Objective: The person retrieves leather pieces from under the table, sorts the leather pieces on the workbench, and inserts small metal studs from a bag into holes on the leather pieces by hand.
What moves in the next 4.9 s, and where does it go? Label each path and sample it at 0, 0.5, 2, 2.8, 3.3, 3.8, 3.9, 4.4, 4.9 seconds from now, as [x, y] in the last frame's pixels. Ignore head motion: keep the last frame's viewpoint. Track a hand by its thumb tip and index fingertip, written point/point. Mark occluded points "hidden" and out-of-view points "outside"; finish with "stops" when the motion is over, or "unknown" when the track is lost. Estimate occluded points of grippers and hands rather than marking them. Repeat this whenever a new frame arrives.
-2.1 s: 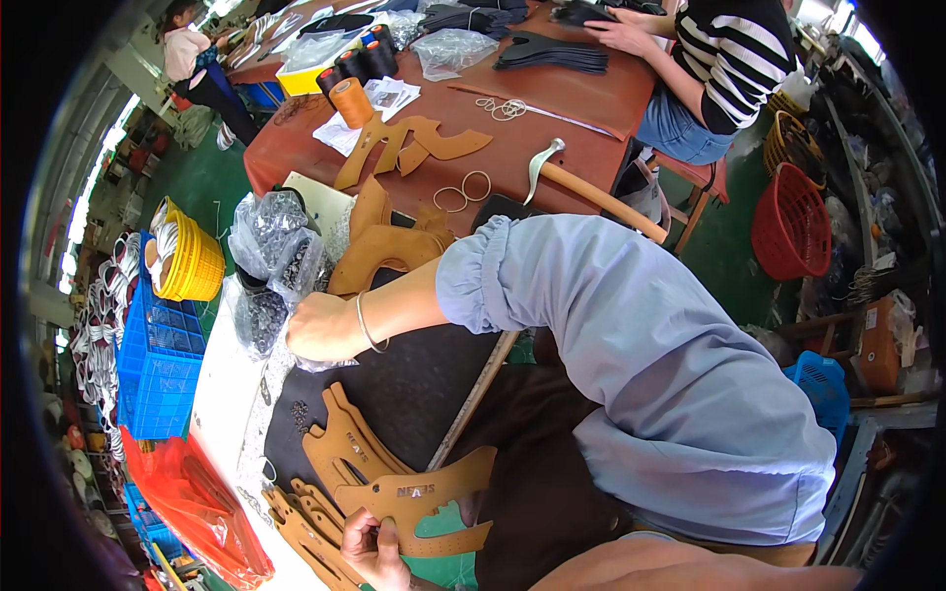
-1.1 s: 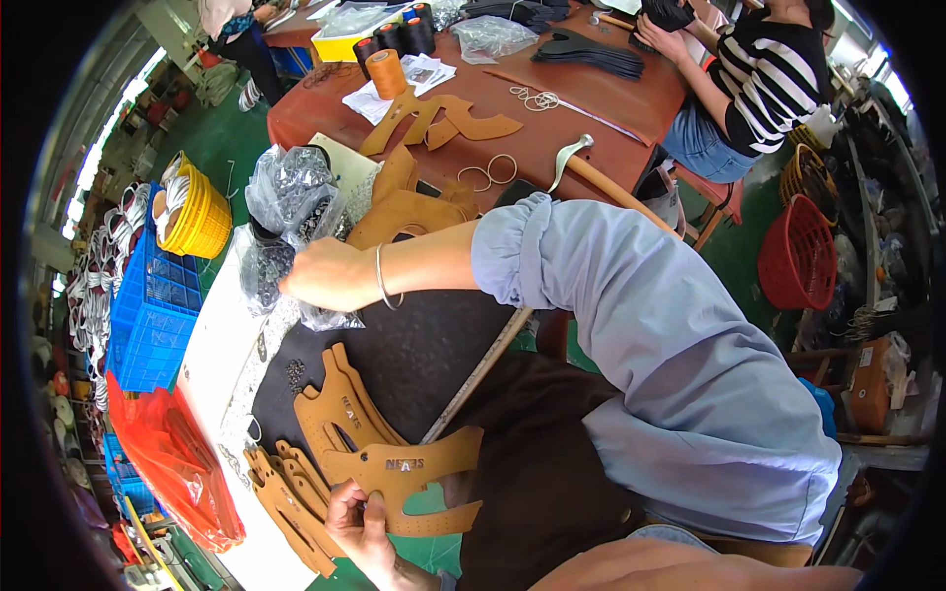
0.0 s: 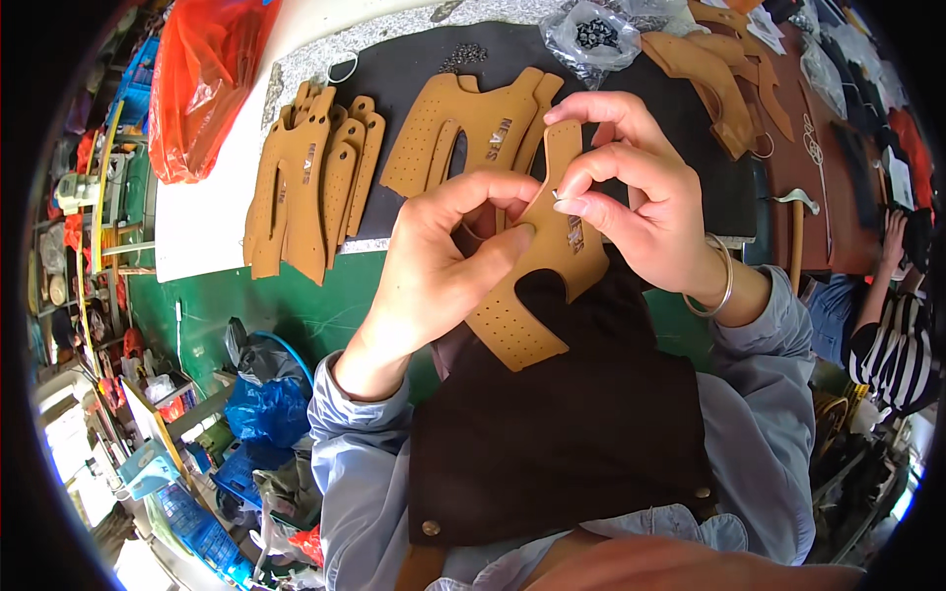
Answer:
tan leather piece: [547, 254] [548, 270] [531, 209] [566, 231] [326, 153] stops
tan leather piece: [476, 126] [476, 126] [476, 126] [476, 126] [476, 126] [494, 166] [490, 184] [502, 235] [533, 228]
small metal stud: hidden hidden hidden hidden hidden hidden hidden [602, 9] [565, 168]
left hand: [520, 235]/[534, 199] [514, 250]/[533, 222] [522, 207]/[534, 190] [535, 225]/[538, 211] [320, 107]/[305, 64] [482, 128]/[475, 113] [473, 155]/[452, 144] [490, 211]/[471, 201] [528, 192]/[521, 173]
right hand: [567, 199]/[572, 193] [562, 221]/[568, 210] [559, 185]/[564, 178] [551, 199]/[554, 191] [621, 25]/[624, 20] [581, 46]/[581, 41] [579, 45]/[580, 42] [605, 9]/[612, 11] [570, 179]/[579, 171]

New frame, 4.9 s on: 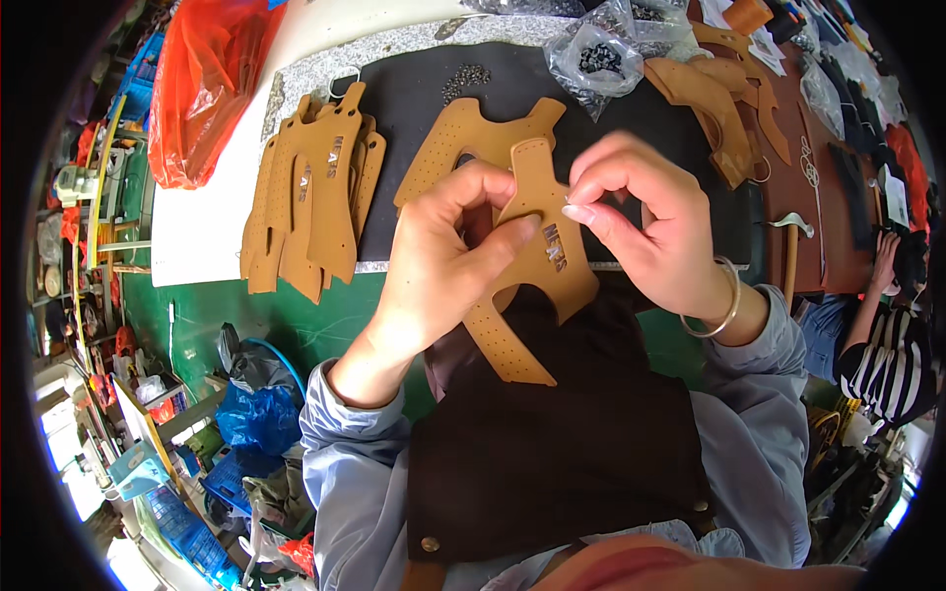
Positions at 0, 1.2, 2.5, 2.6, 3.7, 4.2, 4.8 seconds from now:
tan leather piece: [532, 259] [498, 269] [544, 290] [542, 289] [505, 261] [530, 234] [549, 253]
small metal stud: [566, 201] [510, 216] hidden hidden hidden hidden hidden
left hand: [529, 223]/[522, 204] [487, 235]/[482, 222] [544, 269]/[531, 234] [542, 268]/[530, 237] [498, 247]/[485, 217] [516, 233]/[491, 195] [522, 243]/[510, 213]
right hand: [571, 212]/[580, 205] [605, 41]/[608, 40] [556, 245]/[562, 237] [551, 248]/[556, 238] [593, 60]/[594, 57] [553, 204]/[570, 199] [550, 216]/[543, 195]

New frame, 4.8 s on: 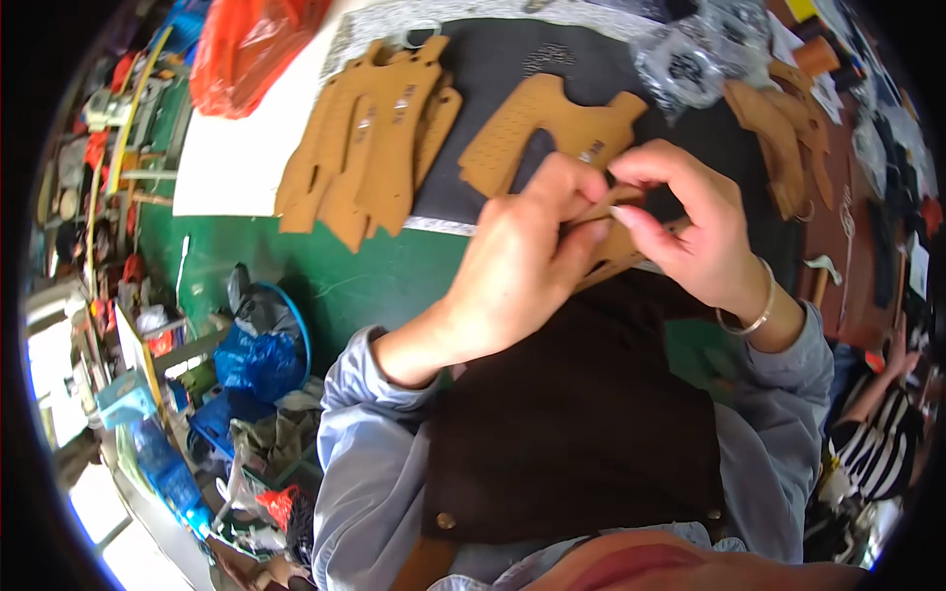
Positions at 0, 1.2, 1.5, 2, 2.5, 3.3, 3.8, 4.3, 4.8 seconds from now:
tan leather piece: [612, 241] [379, 126] stops
tan leather piece: [565, 124] [570, 167] [581, 155] [552, 252] [560, 225] [602, 246] [580, 238] [576, 236] [579, 248]
small metal stud: hidden hidden hidden hidden hidden [632, 197] [600, 196] [595, 196] [600, 206]
left hand: [593, 225]/[588, 193] [568, 138]/[578, 100] [541, 127]/[542, 101] [520, 238]/[511, 218] [542, 195]/[542, 183] [586, 216]/[589, 187] [571, 211]/[577, 193] [568, 219]/[563, 201] [571, 227]/[563, 212]
right hand: [625, 204]/[628, 182] [669, 69]/[677, 65] [667, 66]/[674, 60] [686, 64]/[685, 62] [678, 90]/[684, 98] [632, 204]/[648, 199] [625, 173]/[629, 158] [681, 65]/[681, 64] [683, 63]/[689, 62]

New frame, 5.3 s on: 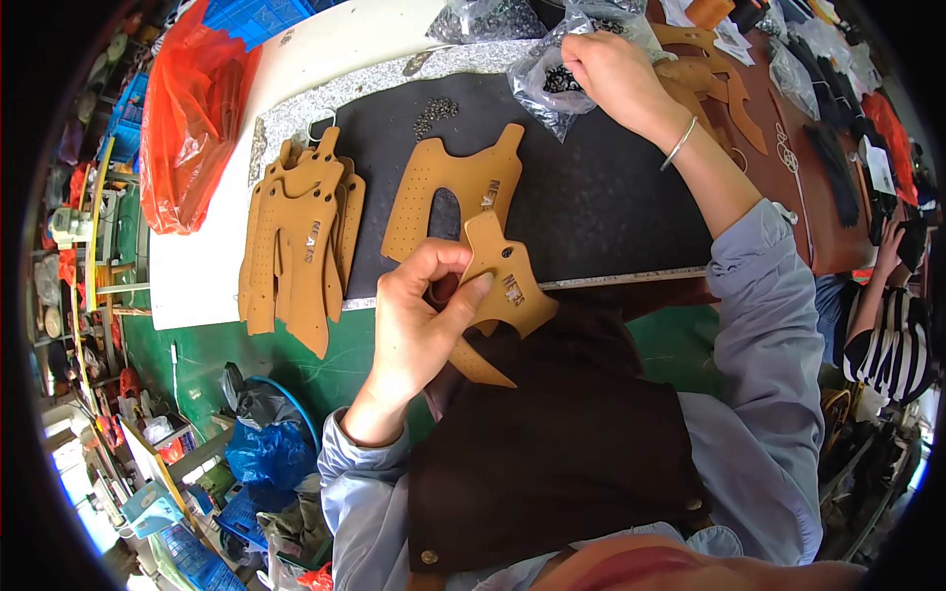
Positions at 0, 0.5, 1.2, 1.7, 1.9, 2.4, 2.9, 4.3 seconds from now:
tan leather piece: [497, 295] [496, 295] [495, 282] [497, 284] [506, 280] [522, 293] [520, 281] [478, 240]
small metal stud: [507, 251] [507, 252] [499, 231] [501, 231] [514, 224] hidden hidden [526, 192]
small metal stud: hidden hidden [562, 87] [572, 142] [551, 210] [518, 257] hidden [509, 190]
left hand: [485, 279]/[472, 268] [483, 279]/[471, 268] [480, 265]/[466, 249] [485, 266]/[470, 248] [492, 264]/[474, 247] [508, 284]/[491, 260] [505, 279]/[496, 250] [448, 257]/[442, 234]
right hand: [570, 61]/[576, 60] [575, 65]/[585, 62] [570, 83]/[564, 75] [587, 136]/[579, 138] [559, 209]/[551, 205] [526, 260]/[528, 252] [511, 244]/[513, 226] [568, 81]/[569, 68]

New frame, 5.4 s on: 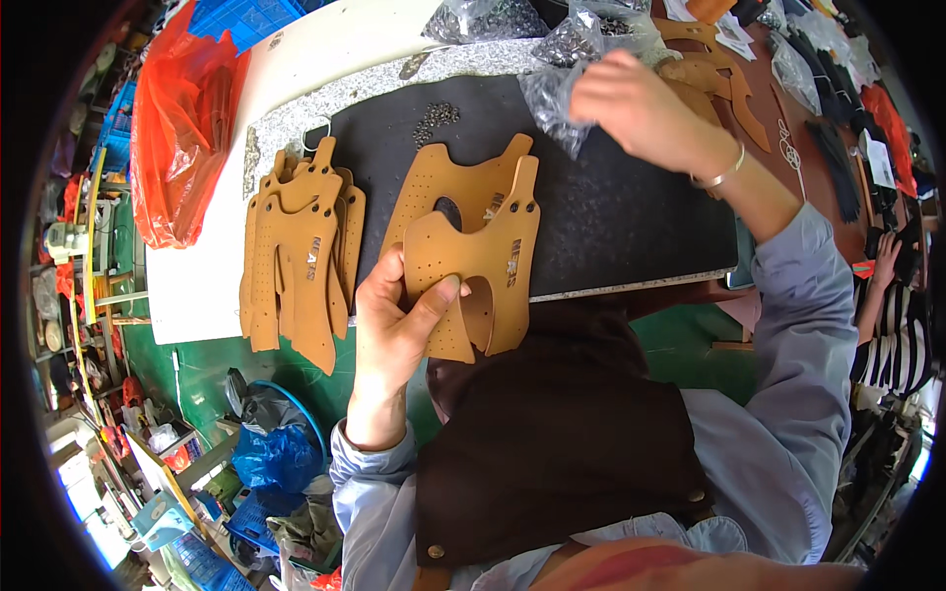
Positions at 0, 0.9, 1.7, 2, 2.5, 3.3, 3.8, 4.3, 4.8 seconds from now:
tan leather piece: [480, 259] [471, 267] [462, 272] [478, 269] [483, 260] [511, 264] [527, 268] [533, 293] [307, 245]
clear plastic bag of metal studs: [559, 103] [572, 106] [574, 84] stops
small metal stud: hidden hidden hidden [614, 118] [637, 83] [500, 258] hidden hidden hidden
left hand: [452, 282]/[446, 253] [450, 290]/[445, 265] [443, 292]/[435, 260] [461, 288]/[455, 260] [456, 275]/[457, 256] [492, 296]/[486, 257] [497, 296]/[498, 266] [495, 309]/[491, 297] [262, 198]/[240, 154]
right hand: [591, 112]/[584, 117] [610, 67]/[621, 69] [630, 79]/[635, 76] [625, 119]/[634, 115] [642, 80]/[641, 85] [509, 257]/[516, 251] [510, 251]/[514, 238] [515, 275]/[515, 261] [612, 64]/[613, 53]

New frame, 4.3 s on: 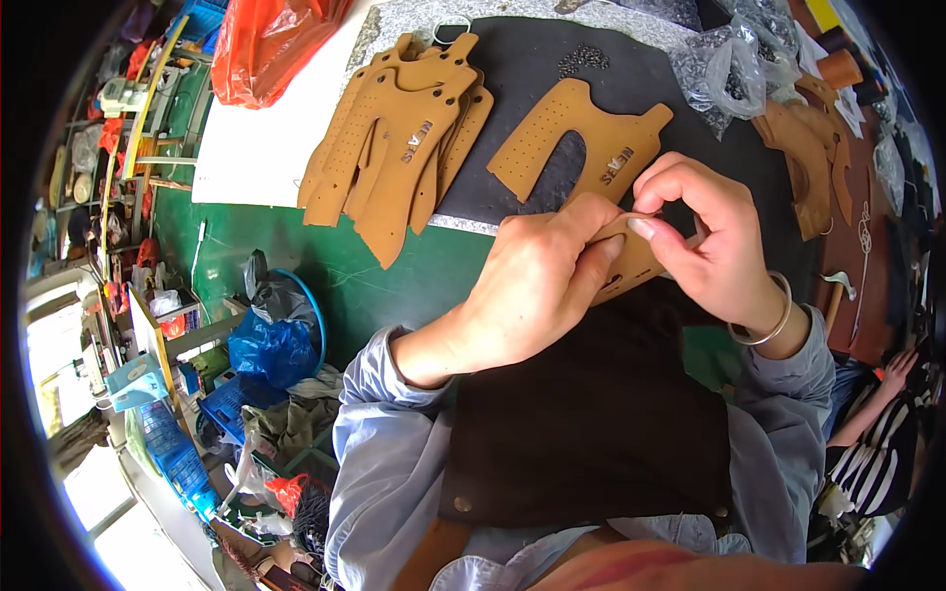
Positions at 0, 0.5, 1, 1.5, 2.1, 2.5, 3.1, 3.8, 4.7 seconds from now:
tan leather piece: [627, 256] [424, 127] stops
tan leather piece: [599, 136] [599, 136] [604, 175] [605, 232] [628, 250] [633, 261] [592, 232] stops
clear plastic bag of metal studs: [721, 77] [721, 77] [721, 77] [721, 77] [721, 77] [721, 77] [721, 77] [702, 84] [729, 89]
small metal stud: hidden hidden hidden [737, 63] [678, 198] [668, 206] [612, 187] [603, 192] [595, 183]
left hand: [607, 250]/[608, 237] [390, 62]/[384, 11] [603, 139]/[607, 119] [600, 205]/[601, 188] [628, 217]/[636, 186] [631, 231]/[641, 204] [584, 205]/[582, 186] [572, 210]/[576, 189] [557, 209]/[561, 179]
right hand: [640, 223]/[651, 208] [768, 82]/[770, 73] [720, 88]/[720, 90] [746, 69]/[749, 74] [686, 203]/[697, 199] [672, 212]/[683, 206] [744, 65]/[746, 63] [711, 94]/[708, 85] [710, 59]/[727, 62]

